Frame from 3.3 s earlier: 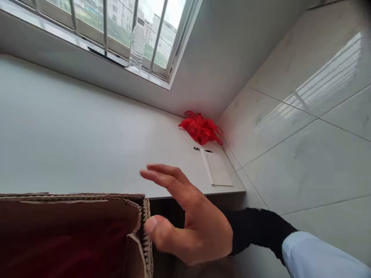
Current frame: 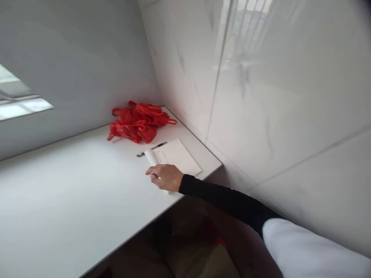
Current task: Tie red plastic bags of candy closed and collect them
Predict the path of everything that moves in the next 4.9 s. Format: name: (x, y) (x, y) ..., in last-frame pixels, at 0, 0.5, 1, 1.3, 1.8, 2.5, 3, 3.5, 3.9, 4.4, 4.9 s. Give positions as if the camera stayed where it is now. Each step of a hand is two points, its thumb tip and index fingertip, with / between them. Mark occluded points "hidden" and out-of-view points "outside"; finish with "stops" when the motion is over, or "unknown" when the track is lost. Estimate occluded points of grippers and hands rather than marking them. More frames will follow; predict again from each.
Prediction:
red plastic bag of candy: (142, 131) (139, 135) (107, 183) (111, 201) (99, 222) (102, 224) (101, 228) (98, 241) (86, 251) (71, 255) (96, 242)
right hand: (152, 177)/(147, 176) (142, 138)/(146, 132) (118, 187)/(116, 185) (126, 181)/(121, 182) (106, 214)/(98, 211) (116, 201)/(112, 191) (115, 200)/(118, 190) (116, 224)/(121, 222) (94, 211)/(89, 207) (94, 229)/(86, 225) (109, 226)/(110, 229)

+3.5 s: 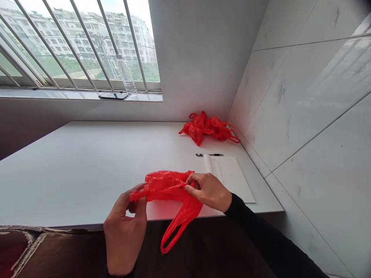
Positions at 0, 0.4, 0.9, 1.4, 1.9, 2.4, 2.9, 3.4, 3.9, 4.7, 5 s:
red plastic bag of candy: (171, 193) (171, 195) (161, 191) (167, 194) (165, 190) (166, 190) (167, 191) (169, 191) (173, 189) stops
left hand: (145, 194)/(146, 186) (153, 206)/(150, 198) (144, 197)/(146, 213) (145, 206)/(139, 185) (142, 208)/(123, 188) (142, 203)/(117, 185) (146, 202)/(123, 183) (153, 203)/(135, 183) (165, 201)/(146, 179) (158, 207)/(140, 187) (153, 205)/(133, 187)
right hand: (185, 190)/(187, 191) (190, 171)/(188, 166) (177, 183)/(174, 177) (173, 188)/(172, 191) (169, 189)/(165, 192) (160, 197)/(166, 195) (180, 193)/(178, 197) (187, 193)/(183, 195) unknown

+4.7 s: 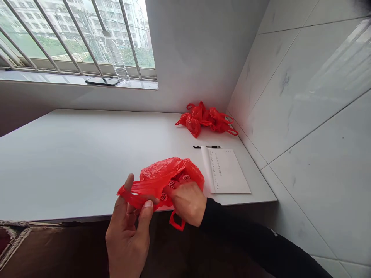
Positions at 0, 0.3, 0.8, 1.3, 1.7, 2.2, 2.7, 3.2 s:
red plastic bag of candy: (168, 181) (169, 183) (163, 183) (150, 243) outside (161, 238) (156, 237) (164, 243)
left hand: (152, 200)/(132, 179) (147, 198)/(125, 179) (125, 199)/(135, 190) (200, 263)/(179, 206) (166, 244)/(175, 264) (161, 217)/(165, 233) (147, 209)/(164, 202) (171, 238)/(166, 240)
right hand: (177, 200)/(167, 195) (183, 197)/(176, 191) (181, 190)/(182, 197) unknown

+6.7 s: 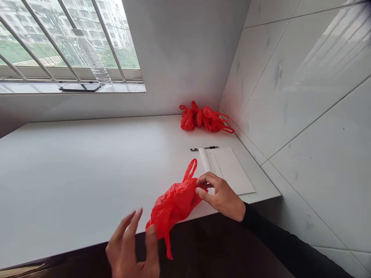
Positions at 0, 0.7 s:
red plastic bag of candy: (174, 205) (190, 205)
left hand: (154, 228)/(143, 211) (159, 207)/(149, 189)
right hand: (198, 190)/(197, 189) (211, 190)/(205, 182)

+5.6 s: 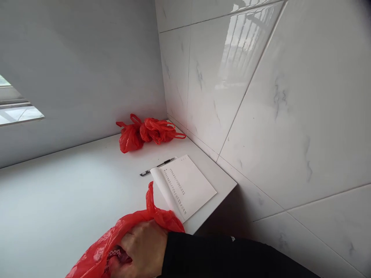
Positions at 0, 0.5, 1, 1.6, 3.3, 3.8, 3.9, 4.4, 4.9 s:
red plastic bag of candy: (122, 243) (111, 268) outside outside outside outside outside outside outside
dark red patterned candy packet: (117, 256) (116, 268) outside (130, 272) (135, 269) (133, 264) (143, 256) outside outside

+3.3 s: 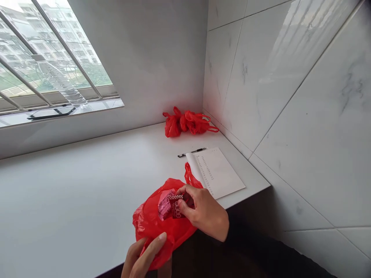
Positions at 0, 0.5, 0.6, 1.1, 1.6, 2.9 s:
red plastic bag of candy: (162, 219) (157, 217) (164, 218) (157, 233) (160, 218) (164, 220)
dark red patterned candy packet: (177, 205) (175, 202) (181, 201) (169, 212) (168, 215) (173, 208)
right hand: (180, 201)/(174, 198) (179, 201)/(175, 198) (181, 200)/(176, 197) (176, 204)/(170, 203) (173, 207)/(171, 202) (182, 205)/(180, 201)

